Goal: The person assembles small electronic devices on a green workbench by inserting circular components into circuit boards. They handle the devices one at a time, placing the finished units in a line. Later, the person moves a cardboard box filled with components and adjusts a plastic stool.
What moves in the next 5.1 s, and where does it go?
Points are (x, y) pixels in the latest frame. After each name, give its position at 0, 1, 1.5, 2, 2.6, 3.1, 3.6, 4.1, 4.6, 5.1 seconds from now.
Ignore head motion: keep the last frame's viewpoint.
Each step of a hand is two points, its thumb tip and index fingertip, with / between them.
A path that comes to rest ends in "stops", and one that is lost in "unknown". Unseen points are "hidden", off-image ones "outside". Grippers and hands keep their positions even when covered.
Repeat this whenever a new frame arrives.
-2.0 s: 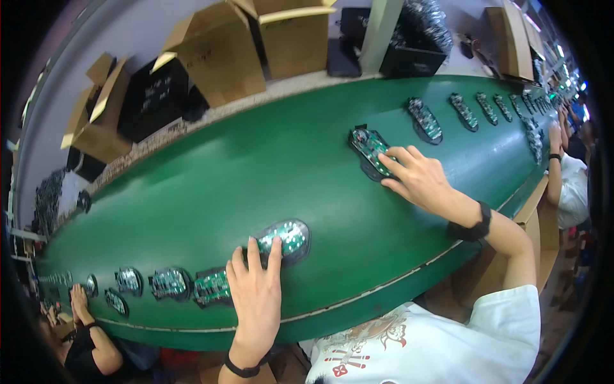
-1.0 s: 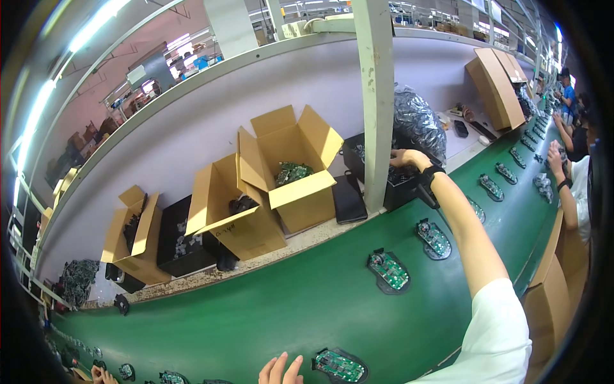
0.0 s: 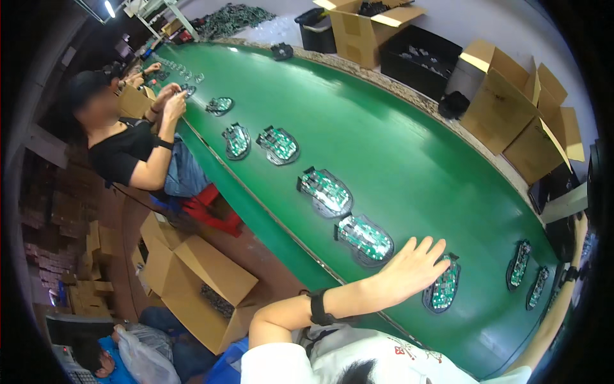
mouse base with green circuit board: (441, 283) (441, 286) (438, 291) (440, 293) (442, 299) (447, 298) (448, 297) (450, 296) (447, 290) (436, 285)
small spoked scroll wheel: hidden hidden hidden (466, 279) (467, 278) (467, 278) (467, 278) (467, 278) (455, 274) (445, 269)
left hand: (422, 273)/(443, 257) (416, 299)/(451, 283) (408, 294)/(442, 296) (405, 303)/(438, 295) (405, 306)/(439, 299) (414, 302)/(440, 299) (418, 298)/(440, 297) (421, 300)/(445, 295) (409, 292)/(438, 293) (395, 289)/(428, 292)
right hand: (577, 212)/(580, 207) (463, 293)/(474, 273) (461, 297)/(469, 276) (448, 293)/(459, 276) (451, 299)/(459, 276) (453, 301)/(458, 279) (447, 301)/(456, 281) (446, 316)/(457, 291) (449, 315)/(459, 291) (427, 314)/(435, 307)

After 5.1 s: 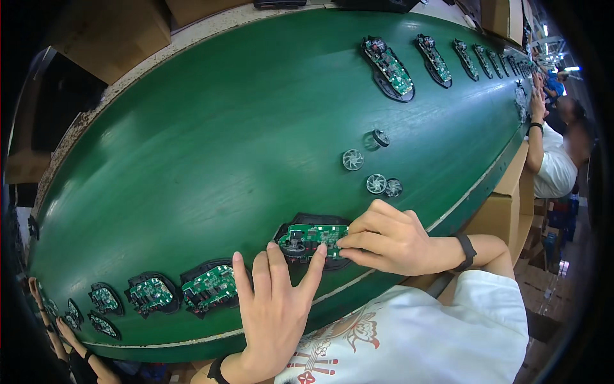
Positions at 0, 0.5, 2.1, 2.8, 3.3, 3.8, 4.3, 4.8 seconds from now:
mouse base with green circuit board: (315, 241) (315, 239) (318, 235) (283, 186) (307, 88) stops
mouse base with green circuit board: (213, 285) (213, 285) (213, 285) (222, 282) (236, 275) (242, 251) (251, 272) (253, 273)
small spoked scroll wheel: (294, 247) (295, 244) (299, 238) (257, 176) (294, 63) stops
small spoked scroll wheel: (378, 139) (378, 139) (378, 139) (378, 139) (378, 139) (342, 166) (296, 200) (244, 238)
left hand: (291, 279)/(319, 244) (292, 279)/(322, 244) (292, 280)/(326, 242) (230, 315)/(224, 274) (228, 297)/(249, 269) (248, 294)/(246, 254) (254, 313)/(251, 278) (251, 310)/(252, 277)
right hand: (349, 251)/(346, 242) (348, 250)/(344, 244) (363, 247)/(351, 237) (331, 218)/(314, 189) (380, 143)/(390, 98) (301, 207)/(285, 182) (276, 227)/(239, 191) (272, 240)/(242, 226)

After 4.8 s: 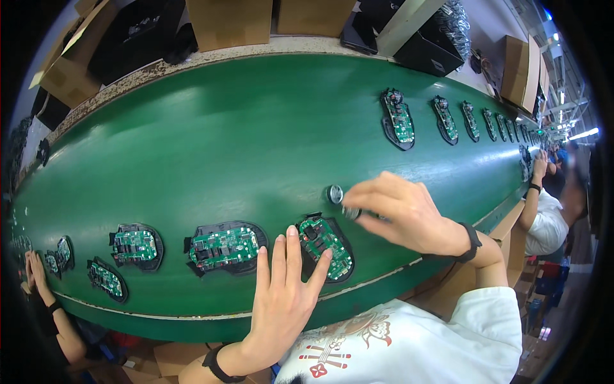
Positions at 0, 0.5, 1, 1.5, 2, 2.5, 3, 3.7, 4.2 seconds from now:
small spoked scroll wheel: (352, 210) (333, 222) (314, 233) (314, 233) (315, 234) (313, 240) (313, 238) (315, 236) (316, 233)
left hand: (305, 284)/(326, 250) (309, 278)/(326, 249) (308, 281)/(326, 249) (304, 285)/(323, 252) (306, 286)/(326, 251) (294, 284)/(327, 255) (297, 281)/(326, 255) (299, 287)/(328, 257) (285, 292)/(311, 248)
right hand: (359, 219)/(346, 202) (335, 242)/(307, 224) (338, 243)/(314, 221) (338, 250)/(313, 231) (342, 254)/(321, 229) (344, 274)/(345, 265) (340, 270)/(341, 266) (346, 273)/(348, 262) (356, 283)/(341, 262)

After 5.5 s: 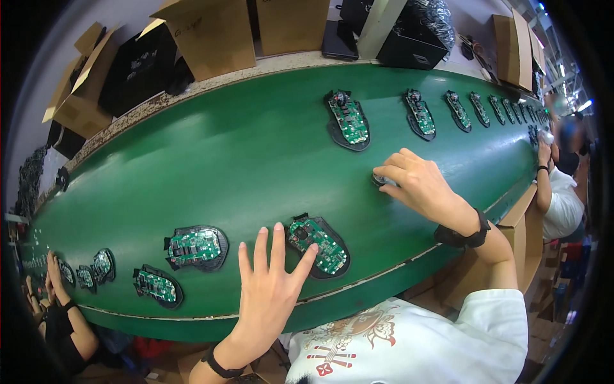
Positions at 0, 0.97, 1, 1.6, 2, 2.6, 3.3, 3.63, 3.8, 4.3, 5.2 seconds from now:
mouse base with green circuit board: (319, 246) (330, 247) (331, 247) (326, 247) (331, 245) (310, 252) (309, 251) (310, 251) (311, 251) (300, 236) (247, 142)
mouse base with green circuit board: (197, 248) (197, 248) (197, 248) (197, 248) (197, 248) (197, 248) (197, 248) (197, 248) (197, 248) (207, 240) (237, 258)
small spoked scroll wheel: (381, 179) (319, 233) (319, 233) hidden hidden (290, 255) (291, 254) (292, 252) (291, 253) (277, 244) (235, 123)
left hand: (289, 275)/(313, 247) (305, 276)/(329, 247) (304, 276)/(329, 246) (304, 274)/(324, 248) (306, 274)/(328, 249) (282, 289)/(314, 259) (284, 286)/(316, 258) (283, 286)/(316, 259) (283, 286)/(315, 259) (222, 277)/(209, 232) (258, 289)/(249, 256)
right hand: (383, 192)/(376, 174) (338, 242)/(316, 221) (340, 242)/(317, 221) (343, 249)/(322, 229) (340, 244)/(319, 223) (342, 270)/(338, 259) (339, 266)/(332, 258) (349, 269)/(336, 256) (348, 270)/(333, 255) (334, 234)/(312, 220) (273, 180)/(259, 138)

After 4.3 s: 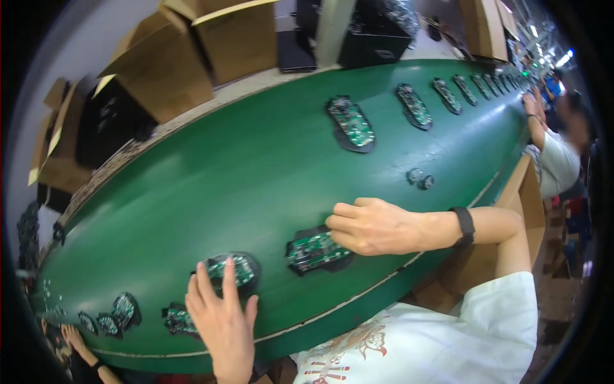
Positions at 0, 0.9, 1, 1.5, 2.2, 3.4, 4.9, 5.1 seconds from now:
mouse base with green circuit board: (320, 250) (251, 167) (261, 160) stops
mouse base with green circuit board: (228, 273) (262, 280) (267, 278) (267, 277) (269, 277) (281, 279) (273, 283) (272, 282)
small spoked scroll wheel: (300, 262) (235, 150) (245, 142) stops
small spoked scroll wheel: (414, 176) (414, 176) (413, 175) (405, 174) (270, 254) (266, 269) (256, 281) (254, 281)
left hand: (249, 305)/(229, 264) (287, 309)/(273, 279) (288, 310)/(277, 279) (282, 304)/(286, 275) (276, 314)/(270, 280) (270, 302)/(281, 278) (263, 317)/(277, 288) (260, 315)/(276, 289)
right hand: (352, 241)/(329, 232) (284, 200)/(264, 161) (333, 190)/(321, 152) (398, 188)/(396, 164) (285, 252)/(262, 245) (283, 266)/(260, 254) (310, 293)/(302, 286) (300, 298)/(296, 290)

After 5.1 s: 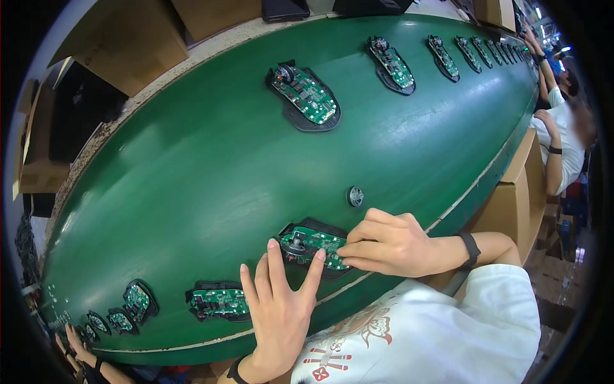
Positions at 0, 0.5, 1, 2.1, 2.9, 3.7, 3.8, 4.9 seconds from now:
mouse base with green circuit board: (316, 247) (316, 247) (314, 248) (205, 157) stops
mouse base with green circuit board: (220, 300) (220, 300) (220, 300) (220, 300) (289, 250) (295, 251) (295, 251) (287, 253)
small spoked scroll wheel: (295, 248) (297, 248) (293, 249) (185, 141) (190, 134) stops
small spoked scroll wheel: (356, 196) (356, 196) (356, 196) (361, 183) (286, 248) (264, 253) (263, 254) (257, 261)
left hand: (299, 287)/(320, 254) (297, 284)/(321, 251) (298, 285)/(321, 253) (188, 216)/(188, 169) (273, 283)/(282, 246) (285, 285)/(281, 258) (285, 286)/(282, 258) (266, 284)/(279, 254)
right hand: (350, 261)/(346, 253) (347, 259)/(341, 254) (349, 260)/(342, 254) (369, 194)/(354, 178) (293, 263)/(280, 237) (276, 261)/(257, 239) (278, 261)/(255, 241) (292, 255)/(259, 244)

